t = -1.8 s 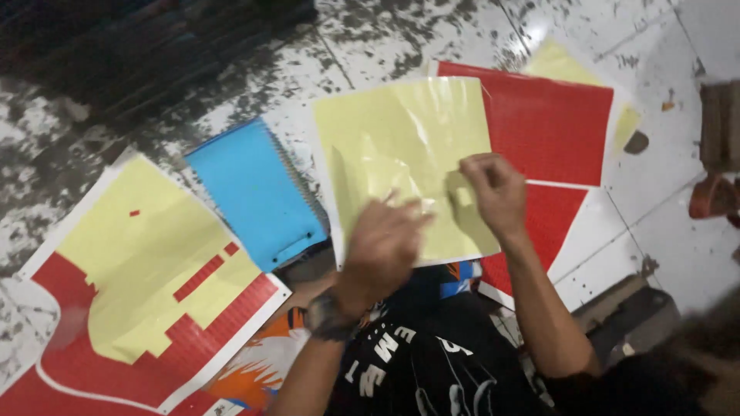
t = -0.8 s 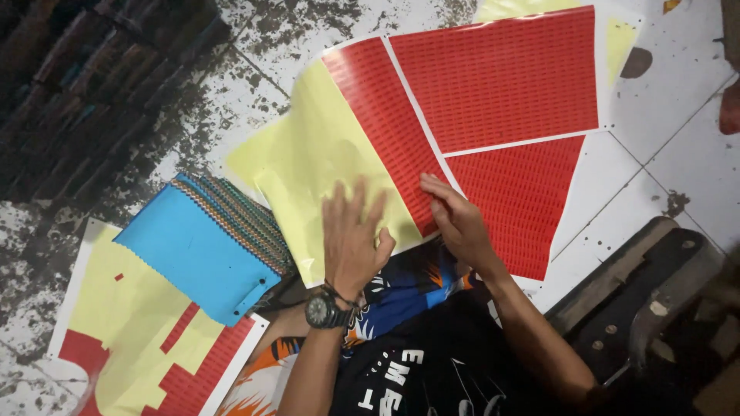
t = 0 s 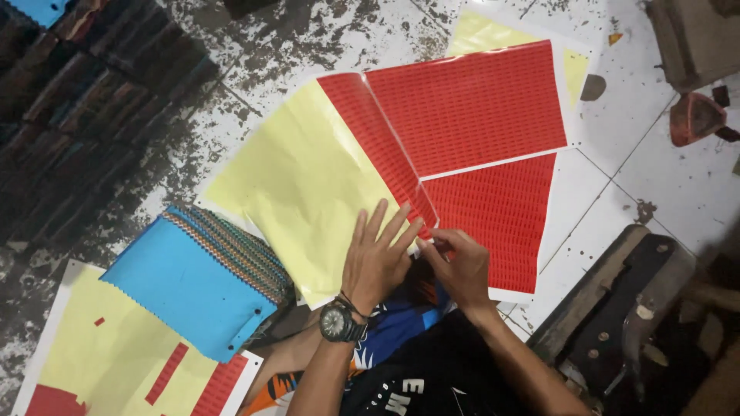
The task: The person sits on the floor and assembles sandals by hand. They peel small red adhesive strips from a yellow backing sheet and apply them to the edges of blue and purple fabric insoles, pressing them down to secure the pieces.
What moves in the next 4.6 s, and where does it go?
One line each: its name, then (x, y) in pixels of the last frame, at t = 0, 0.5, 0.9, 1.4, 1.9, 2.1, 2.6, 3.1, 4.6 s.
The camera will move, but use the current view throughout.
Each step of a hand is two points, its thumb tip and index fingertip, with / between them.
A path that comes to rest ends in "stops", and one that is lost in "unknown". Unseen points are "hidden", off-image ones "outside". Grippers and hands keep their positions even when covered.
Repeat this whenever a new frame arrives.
left hand: (406, 249)/(426, 220) (411, 245)/(425, 219) (429, 233)/(423, 234) (415, 251)/(414, 217) (412, 234)/(387, 212) (418, 247)/(390, 204) (419, 248)/(402, 206) (419, 249)/(405, 208) (410, 242)/(384, 210)
right hand: (417, 244)/(428, 231) (420, 243)/(428, 239) (437, 242)/(448, 213) (417, 241)/(425, 235) (422, 240)/(433, 216) (416, 238)/(425, 225) stops

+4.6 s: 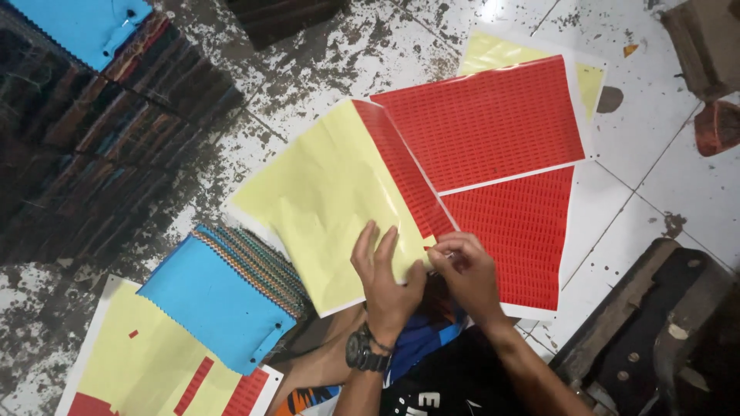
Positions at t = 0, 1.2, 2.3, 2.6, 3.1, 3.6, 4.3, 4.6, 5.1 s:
small red sticker: hidden hidden hidden hidden (373, 208) (279, 269) (158, 336) (123, 325) (126, 302)
small red sticker: hidden hidden hidden hidden (354, 196) (256, 253) hidden hidden hidden
small red sticker: hidden hidden hidden hidden (333, 200) (241, 247) hidden hidden hidden
small red sticker: hidden hidden hidden hidden (353, 282) (294, 353) hidden hidden hidden
left hand: (422, 260)/(396, 229) (418, 252)/(398, 205) (413, 238)/(377, 185) (413, 240)/(376, 189) (320, 236)/(320, 206) (251, 302)/(284, 266) (103, 415)/(108, 374) (138, 341)/(128, 330) (146, 337)/(129, 332)
right hand: (428, 253)/(435, 247) (430, 236)/(438, 231) (430, 223)/(433, 209) (425, 222)/(429, 213) (392, 280)/(396, 271) (319, 270)/(318, 252) (166, 338)/(172, 330) (131, 324)/(135, 321) (138, 301)/(141, 298)

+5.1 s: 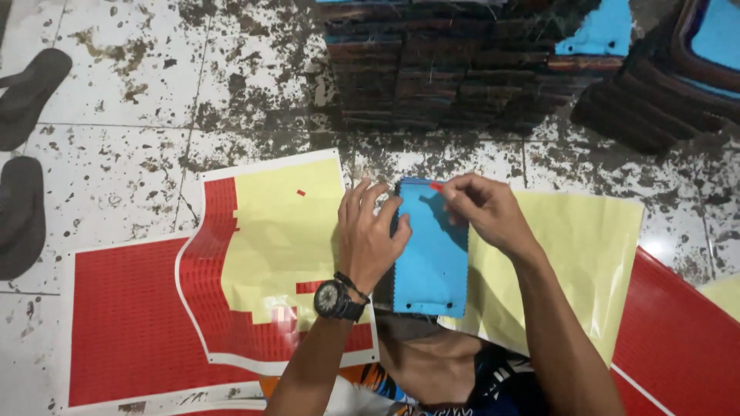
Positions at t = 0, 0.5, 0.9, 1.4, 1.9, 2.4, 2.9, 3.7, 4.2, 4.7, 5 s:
small red sticker: (436, 186) (411, 191) (409, 190) hidden hidden hidden hidden hidden hidden hidden hidden
small red sticker: hidden hidden hidden hidden hidden (393, 197) (415, 206) (413, 196) (419, 197) hidden hidden
small red sticker: hidden hidden hidden hidden hidden hidden hidden hidden hidden (414, 212) (418, 195)
left hand: (403, 215)/(398, 200) (404, 213)/(401, 199) (405, 213)/(407, 194) (402, 215)/(411, 190) (397, 214)/(398, 182) (385, 215)/(393, 182) (397, 218)/(415, 184) (406, 212)/(410, 204) (395, 210)/(399, 183) (396, 211)/(399, 170) (410, 211)/(406, 208)
right hand: (448, 195)/(443, 193) (420, 196)/(415, 194) (418, 195)/(418, 194) (432, 191)/(427, 179) (439, 192)/(434, 195) (435, 206)/(439, 211) (422, 211)/(420, 208) (417, 203)/(423, 199) (437, 192)/(434, 195) (421, 215)/(418, 213) (421, 200)/(420, 201)

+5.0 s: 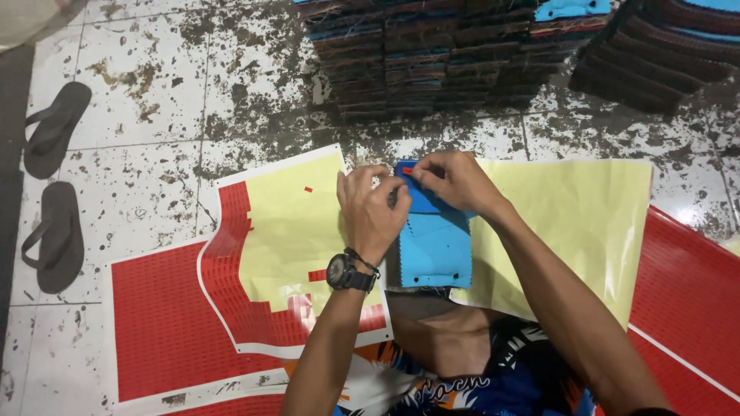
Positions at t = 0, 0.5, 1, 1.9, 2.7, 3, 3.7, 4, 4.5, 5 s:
left hand: (404, 188)/(401, 187) (397, 190)/(402, 174) (385, 181)/(383, 154) (402, 189)/(399, 187) (393, 182)/(399, 165) (378, 148)/(388, 129) (402, 169)/(402, 167) (402, 184)/(402, 182) (401, 183)/(401, 169) (399, 181)/(402, 167)
right hand: (415, 177)/(414, 178) (411, 174)/(416, 173) (428, 164)/(428, 168) (412, 170)/(414, 172) (421, 166)/(429, 169) (429, 196)/(429, 193) (425, 174)/(422, 179) (417, 167)/(415, 170) (413, 177)/(417, 174) (427, 160)/(426, 163)

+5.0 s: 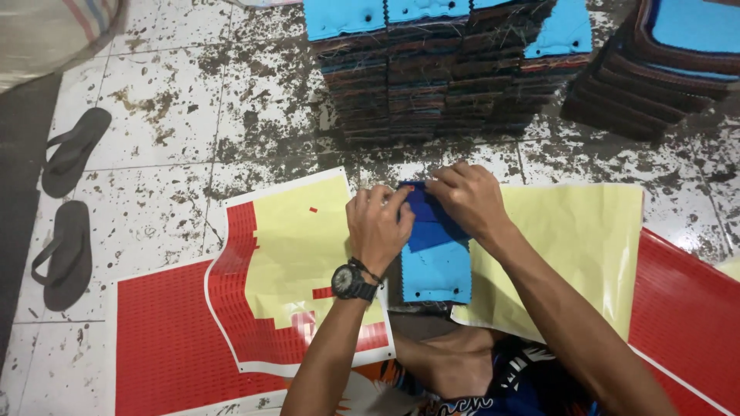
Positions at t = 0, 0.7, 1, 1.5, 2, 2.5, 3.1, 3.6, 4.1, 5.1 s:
small red sticker: hidden (391, 228) (401, 214) (416, 192) (408, 192) (408, 192) hidden hidden hidden hidden
left hand: (403, 205)/(406, 191) (387, 166)/(399, 152) (406, 161)/(420, 151) (403, 205)/(403, 202) (401, 210)/(403, 200) (402, 213)/(412, 195) (397, 225)/(416, 214) (390, 230)/(412, 212) (387, 214)/(396, 193) (403, 222)/(403, 190)
right hand: (429, 185)/(429, 188) (427, 207)/(422, 200) (420, 224)/(416, 221) (424, 198)/(423, 198) (414, 193)/(416, 196) (430, 194)/(433, 187) (460, 253)/(446, 232) (455, 251)/(410, 216) (434, 205)/(428, 192) (429, 327)/(433, 300)

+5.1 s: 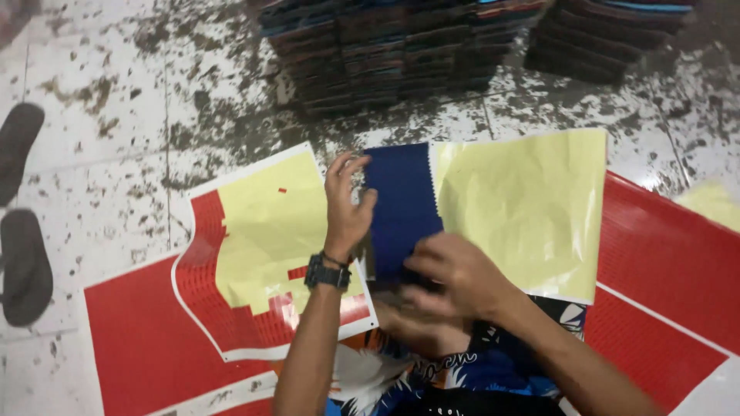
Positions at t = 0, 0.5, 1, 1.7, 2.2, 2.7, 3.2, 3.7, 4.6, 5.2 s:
yellow backing sheet with red stickers: (520, 216) (520, 216) (520, 216) (529, 218) (517, 211) (521, 210) (522, 210) (522, 212) (527, 214) (541, 213)
left hand: (371, 191)/(366, 158) (361, 215)/(353, 198) (472, 198)/(459, 170) (607, 300)/(621, 252) (593, 308)/(620, 273) (624, 273)/(615, 272) (601, 283)/(637, 266) (625, 267)/(617, 228) (616, 263)/(617, 215) (625, 276)/(653, 235)
right hand: (404, 292)/(406, 266) (441, 188)/(442, 162) (536, 217)/(541, 198) (599, 280)/(610, 276) (600, 281)/(614, 281) (610, 292)/(622, 275) (605, 284)/(615, 281) (609, 282)/(618, 279) (617, 277)/(620, 269) (614, 272)/(618, 271)

